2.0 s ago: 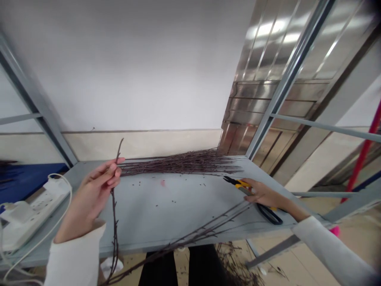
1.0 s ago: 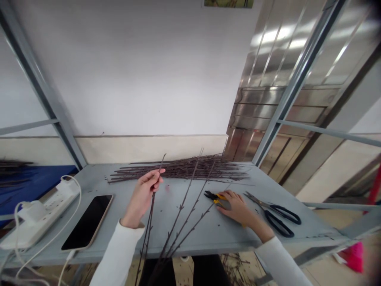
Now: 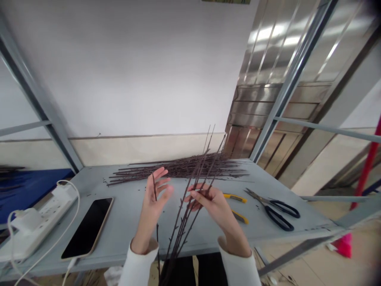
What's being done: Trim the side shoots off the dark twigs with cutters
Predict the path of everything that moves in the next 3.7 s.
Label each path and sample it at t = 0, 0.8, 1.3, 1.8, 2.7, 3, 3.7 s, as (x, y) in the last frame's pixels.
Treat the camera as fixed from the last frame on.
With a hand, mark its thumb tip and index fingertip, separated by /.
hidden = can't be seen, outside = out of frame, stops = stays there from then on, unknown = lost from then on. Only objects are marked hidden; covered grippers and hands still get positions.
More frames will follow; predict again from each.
bunch of dark branching twigs: (183, 218) (188, 205) (186, 206) (185, 199) (184, 197) (184, 197) (181, 197)
dark-handled scissors: (272, 207) (272, 207) (272, 207) (272, 207) (286, 217) (257, 216) (212, 161)
left hand: (172, 186)/(164, 171) (191, 198)/(190, 196) (185, 195)/(183, 195) (185, 190)/(183, 188) (186, 187)/(183, 188) (186, 193)/(180, 200) (183, 193)/(181, 195)
right hand: (191, 192)/(188, 192) (193, 184)/(193, 183) (199, 187)/(200, 191) (263, 199)/(255, 199) (279, 222)/(293, 223) (247, 222)/(250, 219) (208, 156)/(210, 176)

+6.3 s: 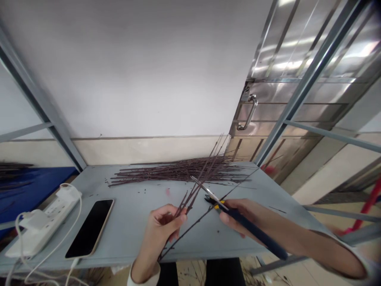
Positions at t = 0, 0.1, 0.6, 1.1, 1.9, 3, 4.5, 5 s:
bunch of dark branching twigs: (184, 210) (184, 209) (179, 207) (181, 208) (179, 207) (182, 207) (176, 198) (177, 201)
dark-handled scissors: hidden hidden hidden hidden hidden hidden (250, 207) (260, 211)
left hand: (186, 215)/(183, 220) (186, 215)/(183, 220) (181, 210)/(181, 209) (184, 213)/(185, 214) (184, 212)/(184, 213) (185, 215)/(185, 221) (178, 198)/(179, 202) (183, 202)/(179, 209)

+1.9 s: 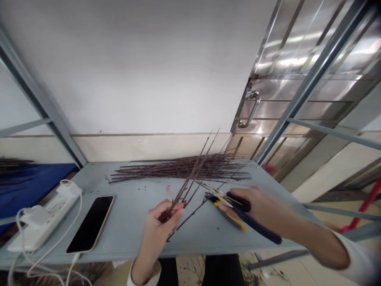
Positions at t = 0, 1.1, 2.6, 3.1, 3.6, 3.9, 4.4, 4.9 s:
bunch of dark branching twigs: (179, 204) (183, 205) (177, 195) (178, 198) (180, 198) (181, 199) (182, 201) (185, 203)
yellow-handled cutters: (223, 207) (223, 207) (223, 207) (222, 199) (244, 193) hidden hidden hidden
dark-handled scissors: hidden hidden (252, 205) (262, 209) stops
left hand: (184, 210)/(184, 211) (186, 213)/(186, 218) (179, 196)/(180, 200) (184, 199)/(179, 207) (184, 200)/(181, 207) (187, 202)/(184, 206) (189, 204)/(185, 210) (192, 204)/(188, 211)
right hand: (221, 206)/(242, 212) (222, 216)/(239, 211) (253, 208)/(255, 209) (232, 218)/(226, 202) (254, 226)/(245, 207) (231, 213)/(225, 204) (228, 215)/(223, 206) (221, 212)/(227, 206)

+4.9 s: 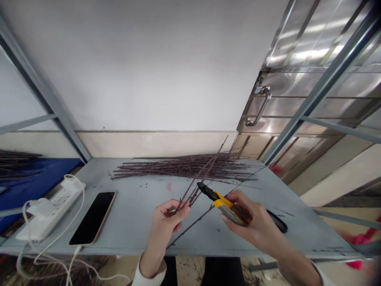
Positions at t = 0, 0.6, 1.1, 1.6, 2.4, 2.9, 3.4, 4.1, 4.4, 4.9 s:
bunch of dark branching twigs: (185, 203) (186, 198) (183, 197) (186, 203) (190, 201) (190, 205) (192, 204) (187, 197) (191, 201) (183, 198)
yellow-handled cutters: (223, 204) (216, 207) (227, 223) (232, 229) (237, 236) (236, 232) (234, 212) (229, 215) (227, 220) (226, 214)
left hand: (191, 205)/(187, 212) (193, 200)/(190, 202) (190, 201)/(190, 201) (195, 207)/(196, 209) (198, 202)/(198, 212) (197, 207)/(198, 218) (197, 204)/(198, 207) (191, 196)/(193, 202) (198, 201)/(198, 211) (190, 200)/(186, 209)
right hand: (222, 215)/(228, 208) (208, 215)/(213, 210) (224, 247)/(218, 242) unknown

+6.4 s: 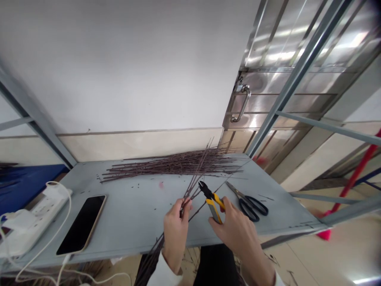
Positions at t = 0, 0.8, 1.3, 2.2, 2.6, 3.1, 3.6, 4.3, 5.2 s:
yellow-handled cutters: (214, 202) (210, 210) (213, 208) (221, 229) (219, 221) (215, 209) (215, 222) (219, 210) (217, 233)
left hand: (189, 202)/(190, 206) (187, 199)/(188, 210) (191, 201)/(191, 213) (189, 199)/(188, 210) (192, 197)/(192, 206) (190, 200)/(190, 203) (187, 204)/(190, 208) (188, 201)/(187, 214) (192, 199)/(191, 210)
right hand: (216, 216)/(220, 211) (218, 224)/(214, 227) (211, 219)/(210, 206) (233, 260)/(227, 244) (231, 243)/(222, 242) (214, 223)/(221, 220) (223, 231)/(220, 239) (219, 219)/(222, 211) (210, 252)/(211, 235)

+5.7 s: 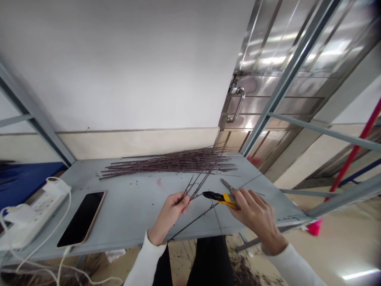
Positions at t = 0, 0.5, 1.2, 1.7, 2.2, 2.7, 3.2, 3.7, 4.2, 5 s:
bunch of dark branching twigs: (186, 196) (190, 198) (185, 194) (184, 194) (181, 198) (178, 198) (185, 202) (179, 199) stops
yellow-handled cutters: (225, 199) (239, 209) (270, 229) (228, 219) (223, 212) (218, 206) (220, 215) (217, 204) (218, 200) (215, 220)
left hand: (193, 194)/(191, 206) (197, 194)/(192, 208) (190, 191)/(186, 203) (190, 192)/(189, 201) (187, 195)/(187, 205) (185, 196)/(185, 204) (192, 198)/(194, 209) (186, 199)/(182, 208) (186, 195)/(182, 208) (185, 201)/(184, 212)

